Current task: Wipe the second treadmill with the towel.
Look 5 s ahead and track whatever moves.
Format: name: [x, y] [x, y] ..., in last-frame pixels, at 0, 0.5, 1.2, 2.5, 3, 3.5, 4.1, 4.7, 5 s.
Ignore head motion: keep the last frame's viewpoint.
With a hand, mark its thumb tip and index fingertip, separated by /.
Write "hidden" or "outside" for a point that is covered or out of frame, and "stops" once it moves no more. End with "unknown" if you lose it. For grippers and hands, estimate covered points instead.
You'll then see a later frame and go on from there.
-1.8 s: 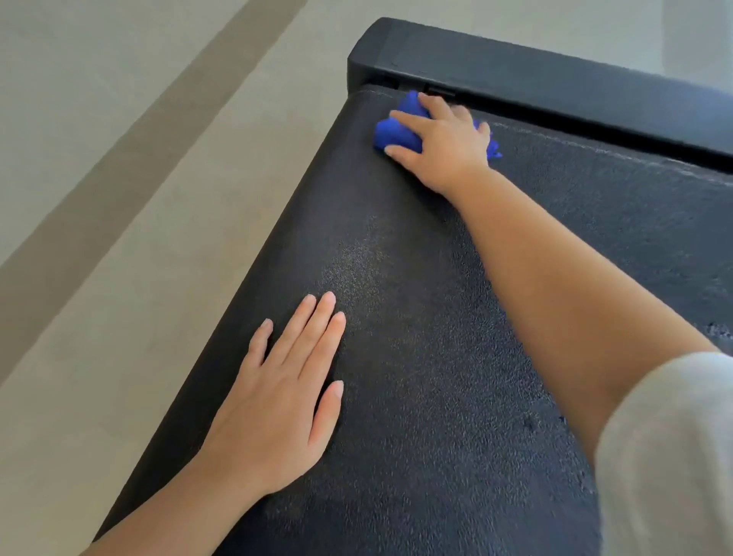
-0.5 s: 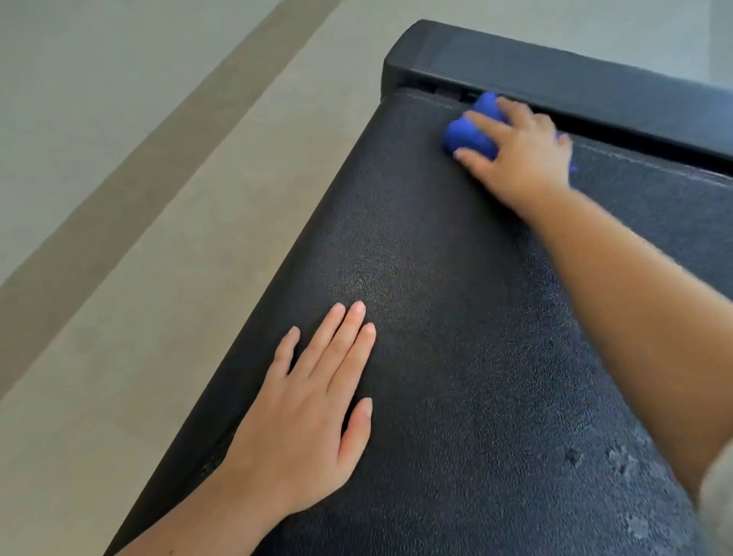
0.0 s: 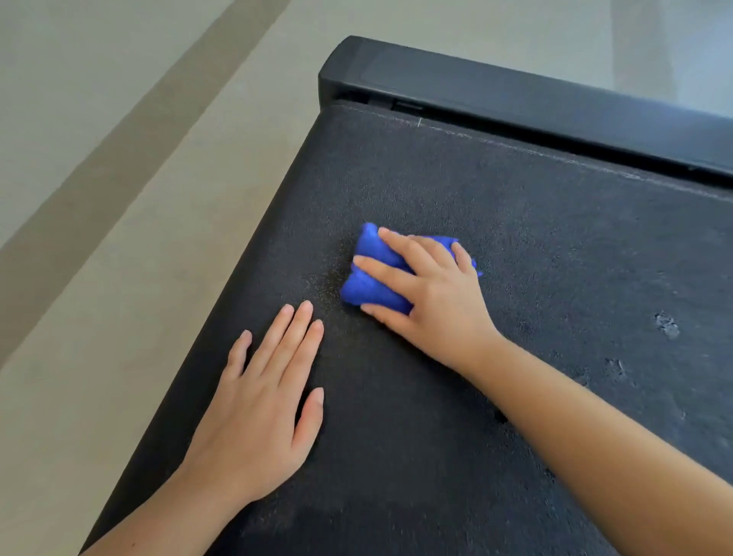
blue towel: [407, 267] [481, 205] [486, 317] [588, 471] [566, 446] [539, 540] [569, 508] outside outside
left hand: [315, 385]/[313, 327] [316, 383]/[315, 324] [320, 383]/[317, 314] [431, 534]/[422, 430] [425, 521]/[417, 432] [424, 516]/[418, 428] [426, 517]/[417, 428] [430, 524]/[420, 428] [429, 522]/[418, 429]
right hand: [366, 303]/[360, 264] [437, 229]/[441, 191] [436, 336]/[445, 292] [514, 469]/[538, 418] [498, 460]/[507, 403] outside/[477, 486] [500, 512]/[521, 455] outside/[560, 525] outside

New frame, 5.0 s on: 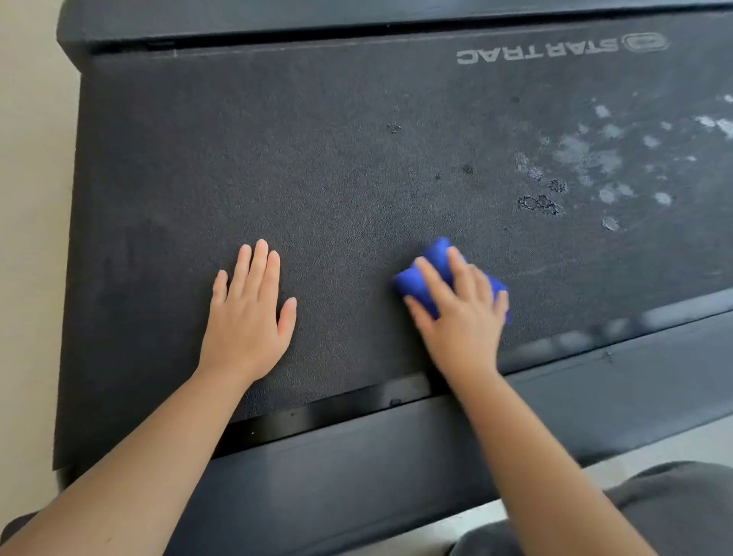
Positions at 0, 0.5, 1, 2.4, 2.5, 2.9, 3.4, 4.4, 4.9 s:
blue towel: [451, 285] [394, 322] [425, 299] [303, 82] [325, 125] [340, 79] [390, 160] [415, 235] [415, 243]
left hand: [290, 296]/[269, 260] [289, 297]/[269, 261] [290, 297]/[270, 261] [301, 220]/[284, 189] [301, 220]/[284, 191] [300, 219]/[284, 188] [301, 218]/[282, 188] [302, 216]/[284, 175] [305, 216]/[289, 182]
right hand: [411, 298]/[422, 267] [347, 332]/[360, 300] [377, 300]/[395, 273] [275, 106]/[267, 78] [299, 152]/[290, 125] [310, 95]/[308, 66] [362, 184]/[356, 160] [378, 250]/[385, 226] [374, 253]/[386, 227]

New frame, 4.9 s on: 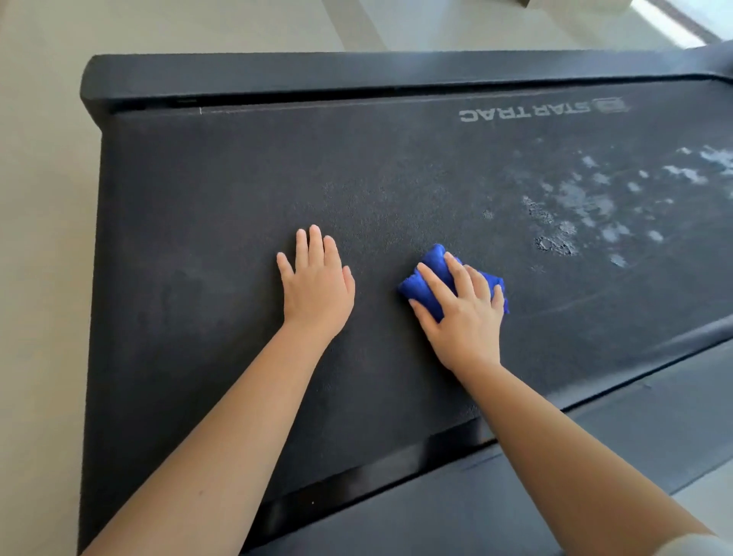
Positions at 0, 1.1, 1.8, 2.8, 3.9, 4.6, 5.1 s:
blue towel: [452, 287] [496, 271] [526, 318] [516, 260] [507, 190] [533, 194] [567, 226]
left hand: [342, 263]/[323, 231] [428, 286]/[400, 257] [442, 289]/[425, 256] [450, 264]/[418, 237] [452, 263]/[421, 236] [456, 261]/[423, 233] [439, 268]/[422, 233]
right hand: [414, 298]/[420, 272] [474, 289]/[464, 262] [501, 337]/[492, 306] [491, 279]/[480, 255] [478, 207]/[476, 184] [504, 209]/[504, 184] [541, 239]/[534, 219]

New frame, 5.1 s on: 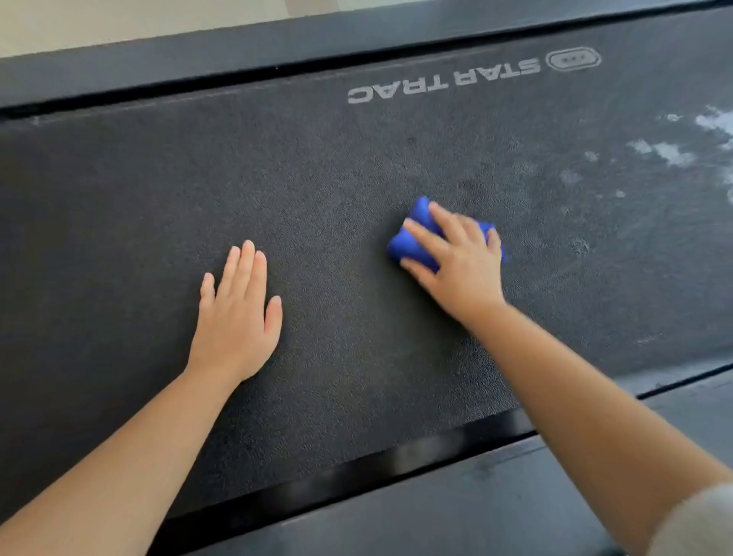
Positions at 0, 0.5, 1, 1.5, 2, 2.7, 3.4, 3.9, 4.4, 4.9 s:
blue towel: [446, 238] [445, 331] [452, 324] [504, 327] [541, 320] [416, 332] [371, 271] [344, 239] [323, 199] [301, 103]
left hand: [271, 297]/[256, 254] [272, 294]/[255, 252] [271, 294]/[256, 251] [270, 295]/[255, 252] [272, 296]/[255, 253] [280, 280]/[256, 244] [252, 194]/[230, 160] [254, 196]/[236, 155] [255, 199]/[236, 174] [252, 188]/[236, 167]
right hand: [406, 258]/[411, 229] [399, 347]/[404, 312] [408, 325]/[428, 294] [450, 319]/[480, 294] [492, 319]/[513, 291] [368, 337]/[383, 307] [327, 291]/[333, 263] [299, 265]/[307, 226] [281, 210]/[288, 188] [266, 121]/[271, 97]

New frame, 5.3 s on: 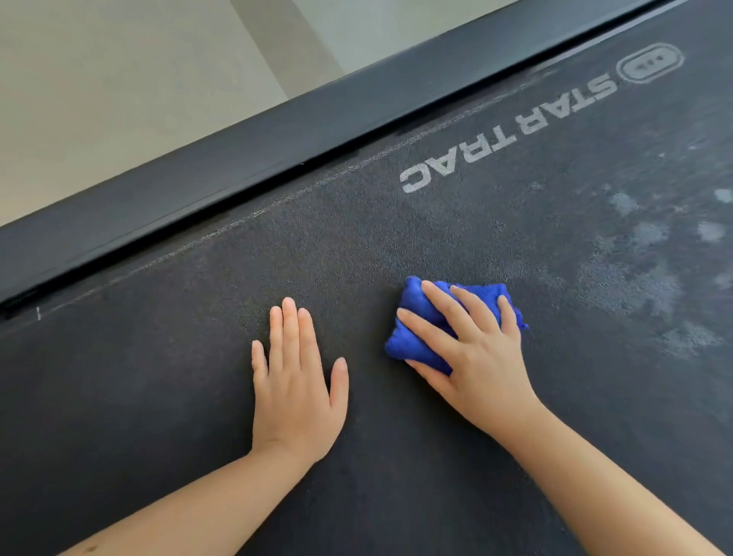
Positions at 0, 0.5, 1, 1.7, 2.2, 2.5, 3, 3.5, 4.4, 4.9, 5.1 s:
blue towel: [452, 322] [424, 216] [504, 251] [489, 290] [489, 299] [477, 217] [417, 182] [465, 254] [553, 344] [587, 356] [631, 326]
left hand: [334, 357]/[296, 317] [333, 355]/[295, 316] [340, 357]/[298, 308] [331, 360]/[297, 316] [363, 264]/[334, 220] [371, 261]/[334, 228] [372, 261]/[335, 225] [364, 261]/[333, 223] [420, 311]/[388, 277] [453, 325]/[409, 290] [456, 325]/[410, 285]
right hand: [410, 351]/[406, 310] [384, 240]/[386, 212] [460, 277]/[456, 242] [442, 325]/[449, 279] [441, 317]/[450, 276] [437, 239]/[434, 210] [382, 212]/[382, 181] [427, 269]/[433, 238] [513, 365]/[508, 322] [538, 365]/[541, 323] [583, 336]/[585, 297]

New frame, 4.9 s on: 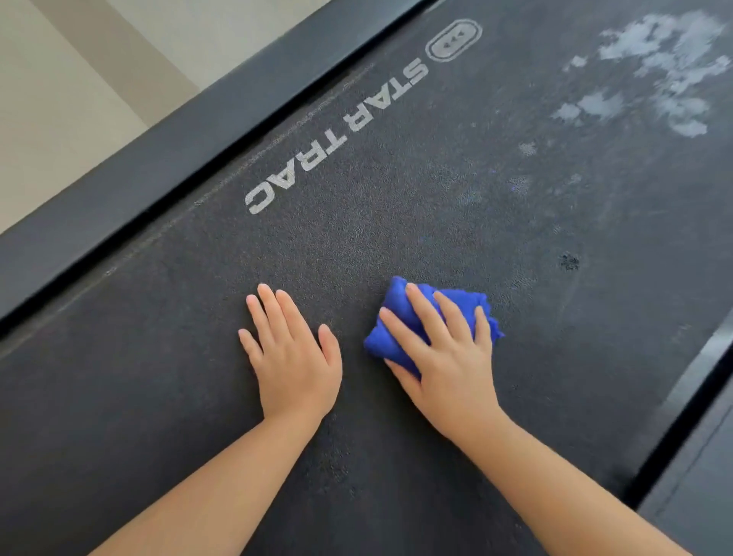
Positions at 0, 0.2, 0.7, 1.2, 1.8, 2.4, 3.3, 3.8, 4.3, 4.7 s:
blue towel: [432, 324] [465, 287] [519, 328] [592, 276] [645, 270] [660, 271] [558, 275] [543, 269] [449, 172] [482, 195]
left hand: [318, 328]/[279, 304] [319, 328]/[277, 301] [313, 328]/[274, 299] [310, 332]/[276, 302] [471, 353]/[431, 313] [471, 355]/[433, 314] [474, 358]/[427, 326] [480, 319]/[423, 303] [485, 281]/[425, 261] [480, 281]/[422, 262]
right hand: [392, 344]/[392, 305] [427, 307]/[427, 271] [481, 353]/[474, 312] [543, 295]/[544, 261] [602, 297]/[594, 256] [615, 302]/[614, 263] [536, 313]/[507, 279] [537, 315]/[501, 286] [440, 212]/[413, 189] [484, 233]/[450, 216]

